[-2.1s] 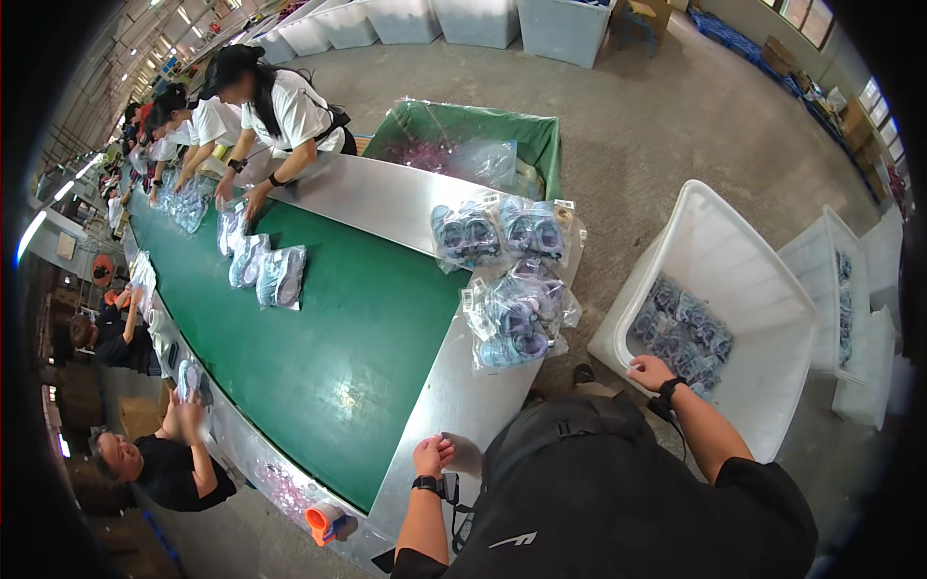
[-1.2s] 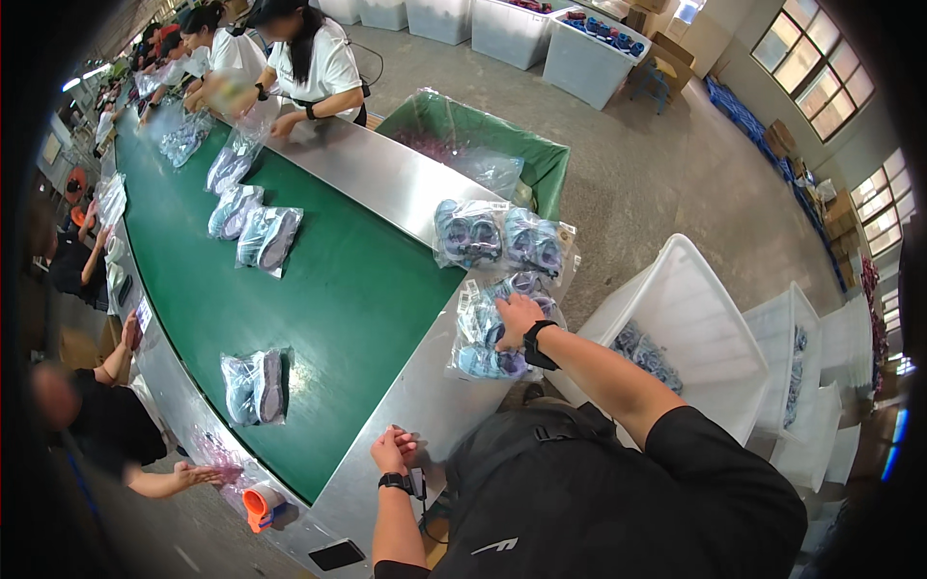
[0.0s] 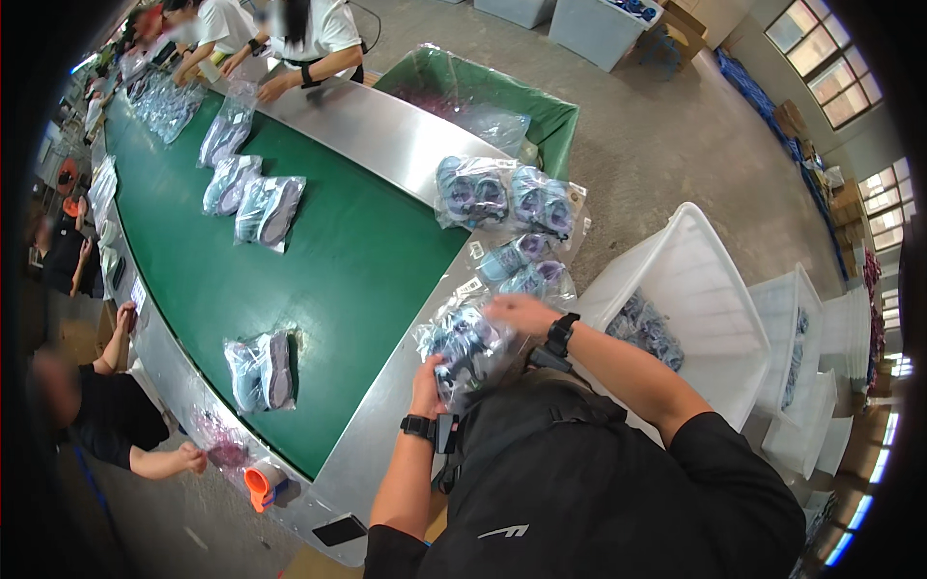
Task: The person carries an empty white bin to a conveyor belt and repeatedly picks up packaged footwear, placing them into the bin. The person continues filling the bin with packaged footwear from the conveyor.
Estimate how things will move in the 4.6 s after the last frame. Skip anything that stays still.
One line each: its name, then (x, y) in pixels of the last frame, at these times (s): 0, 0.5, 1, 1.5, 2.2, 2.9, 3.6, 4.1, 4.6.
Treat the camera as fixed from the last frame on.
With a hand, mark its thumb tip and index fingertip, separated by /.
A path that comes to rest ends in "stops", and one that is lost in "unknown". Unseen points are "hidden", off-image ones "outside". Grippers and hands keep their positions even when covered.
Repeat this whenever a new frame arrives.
bagged pair of blue and purple shoes: (466, 349) (455, 356) (447, 362) (443, 365) (446, 361) (446, 363) (452, 339) (559, 208) (534, 191)
bagged pair of blue and purple shoes: (521, 268) (513, 279) (506, 287) (503, 296) (523, 303) (521, 278) (538, 294) (652, 308) (602, 207)
left hand: (441, 353)/(452, 348) (419, 359)/(438, 352) (418, 369)/(428, 364) (419, 373)/(427, 368) (420, 370)/(432, 367) (420, 372)/(432, 370) (418, 346)/(442, 341) (538, 202)/(524, 199) (527, 215)/(506, 200)
right hand: (486, 313)/(491, 308) (530, 318)/(532, 298) (531, 308)/(547, 295) (533, 300)/(548, 305) (549, 295)/(539, 314) (547, 273)/(545, 284) (567, 295)/(561, 299) (677, 326)/(664, 322) (642, 220)/(626, 216)

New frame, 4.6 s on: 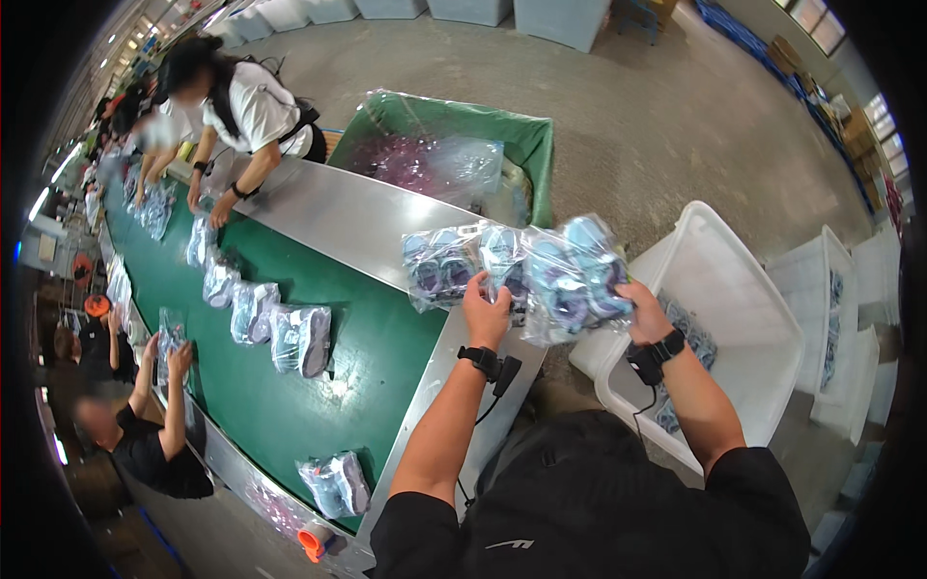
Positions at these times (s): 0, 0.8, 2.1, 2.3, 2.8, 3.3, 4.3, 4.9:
bagged pair of blue and purple shoes: (575, 278) (438, 238) stops
bagged pair of blue and purple shoes: (335, 485) (335, 485) (335, 462) (335, 487) (376, 492) (354, 484) (369, 498) (365, 500)
bagged pair of blue and purple shoes: (300, 339) (300, 339) (300, 339) (300, 339) (300, 339) (305, 371) (339, 456) (355, 447)
left hand: (506, 288)/(485, 274) (446, 367)/(442, 364) (361, 456)/(332, 437) (389, 477)/(361, 459) (412, 510)/(408, 513) (417, 485)/(382, 501) (408, 510)/(393, 503) (412, 506)/(383, 505)
right hand: (619, 285)/(602, 280) (456, 232)/(463, 236) (479, 362)/(473, 336) (449, 358)/(443, 335) (376, 315)/(382, 293) (362, 342)/(356, 300) (441, 421)/(424, 425) (422, 407)/(408, 373)

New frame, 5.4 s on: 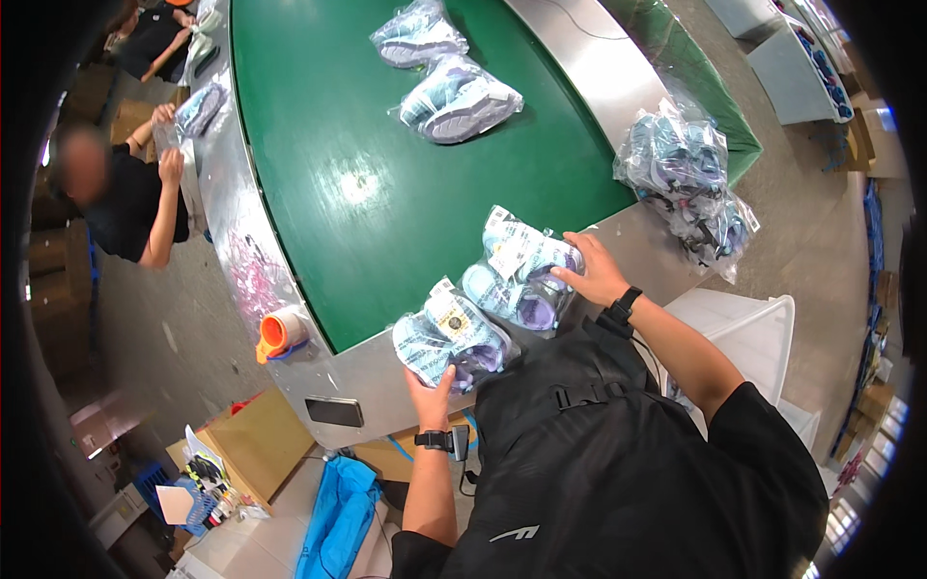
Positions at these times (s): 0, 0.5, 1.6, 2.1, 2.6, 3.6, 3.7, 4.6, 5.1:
bagged pair of blue and purple shoes: (452, 339) (457, 343) (477, 325) (544, 330) (647, 369) (677, 397) (678, 399) (670, 405) (653, 396)
bagged pair of blue and purple shoes: (523, 272) (502, 260) (570, 310) (682, 380) (711, 441) (711, 457) (713, 459) (693, 443) hidden
left hand: (453, 368)/(420, 351) (454, 368)/(426, 355) (446, 329)/(450, 313) (536, 321)/(553, 319) (670, 372)/(663, 372) (701, 412)/(695, 402) (704, 413)/(697, 403) (596, 379)/(583, 364) (545, 338)/(535, 325)
right hand: (558, 272)/(568, 235) (564, 266)/(569, 230) (568, 282)/(563, 262) (653, 346)/(640, 340) (688, 422)/(677, 412) (693, 433)/(678, 416) (696, 434)/(680, 415) (668, 430)/(673, 436) (654, 414)/(665, 413)

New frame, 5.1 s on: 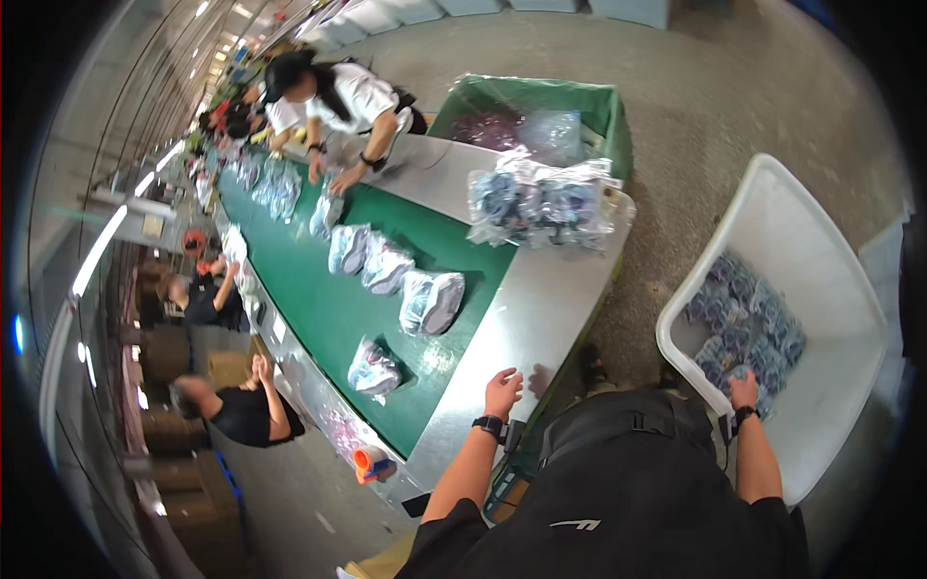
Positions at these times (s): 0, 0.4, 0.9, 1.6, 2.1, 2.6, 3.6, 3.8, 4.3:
bagged pair of blue and purple shoes: (430, 301) (430, 301) (460, 308) (503, 345) (504, 345) (518, 347) (547, 342) (547, 339) (627, 333)
bagged pair of blue and purple shoes: (374, 369) (374, 369) (374, 369) (374, 369) (388, 379) (394, 371) (469, 372) (476, 365) (541, 343)
left hand: (520, 376)/(516, 371) (447, 342)/(437, 341) (453, 315)/(435, 313) (473, 387)/(464, 378) (396, 389)/(392, 412) (402, 390)/(412, 382) (450, 389)/(430, 378) (463, 381)/(460, 372) (511, 351)/(518, 354)
right hand: (731, 378)/(746, 368) (720, 366)/(733, 355) (711, 363)/(721, 349) (606, 323)/(612, 307) (528, 352)/(540, 328) (549, 348)/(557, 327) (582, 347)/(595, 327) (572, 347)/(586, 324) (662, 343)/(655, 343)

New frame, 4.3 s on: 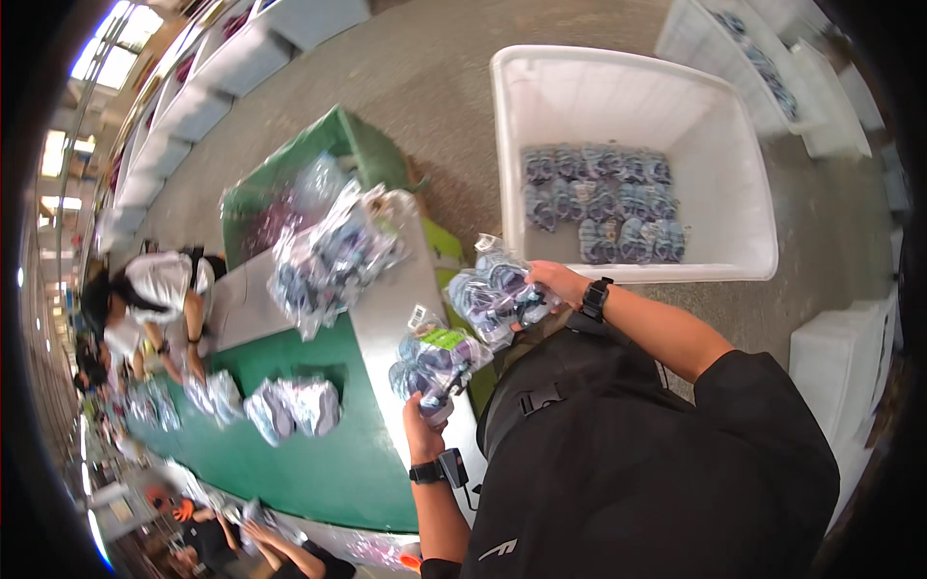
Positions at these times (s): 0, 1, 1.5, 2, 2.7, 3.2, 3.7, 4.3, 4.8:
bagged pair of blue and purple shoes: (495, 295) (593, 234) (589, 241) stops
bagged pair of blue and purple shoes: (437, 365) (548, 236) stops
bagged pair of blue and purple shoes: (311, 405) (311, 405) (311, 405) (311, 405) (347, 382) (361, 390) (400, 394) (431, 366) (540, 308)
left hand: (416, 395)/(426, 391) (538, 251)/(504, 242) (480, 344)/(472, 340) (428, 397)/(421, 395) (339, 396)/(318, 402) (373, 406)/(355, 421) (417, 413)/(390, 427) (410, 399)/(390, 377) (516, 327)/(491, 258)
right hand: (527, 278)/(524, 282) (636, 232)/(647, 228) (643, 249)/(651, 246) (621, 242)/(625, 232) (615, 271)/(616, 256) (605, 272)/(604, 258) (579, 272)/(578, 260) (583, 278)/(581, 266) (561, 266)/(546, 264)

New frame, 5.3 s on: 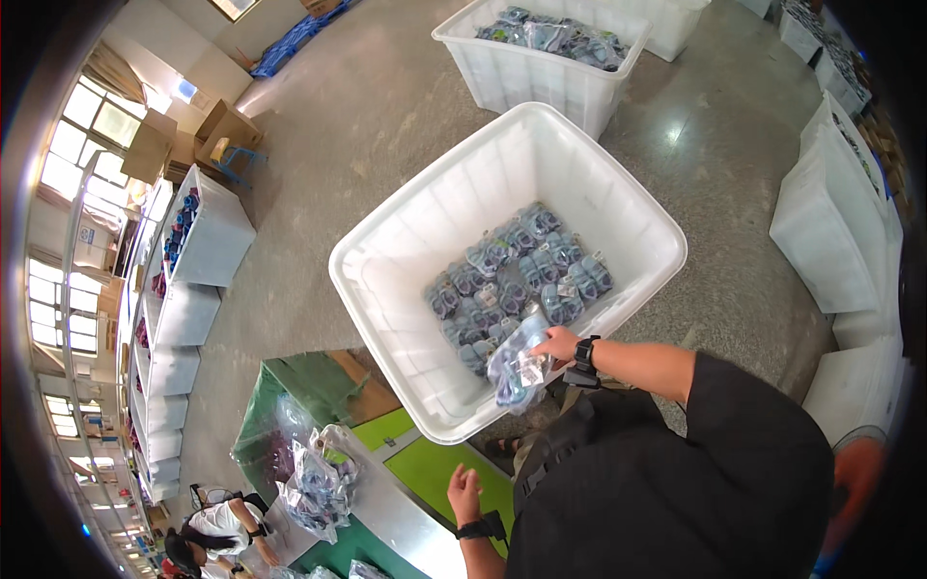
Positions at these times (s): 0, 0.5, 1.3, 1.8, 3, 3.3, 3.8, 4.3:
bagged pair of blue and purple shoes: (523, 362) (541, 220) (529, 230) stops
bagged pair of blue and purple shoes: (368, 572) (368, 572) (368, 572) (368, 572) (422, 545) (418, 541) (413, 515) (422, 482)
left hand: (473, 473)/(463, 466) (491, 528)/(488, 526) (487, 530)/(485, 525) (419, 553)/(413, 555) (446, 567)/(434, 572) (433, 549)/(421, 566) (404, 545)/(390, 528) (394, 516)/(368, 468)
right hand: (533, 350)/(540, 349) (554, 233)/(561, 241) (557, 320)/(561, 324) (568, 333)/(570, 333) (522, 396)/(524, 388) (510, 408)/(514, 400) (463, 435)/(463, 426) (387, 435)/(395, 442)

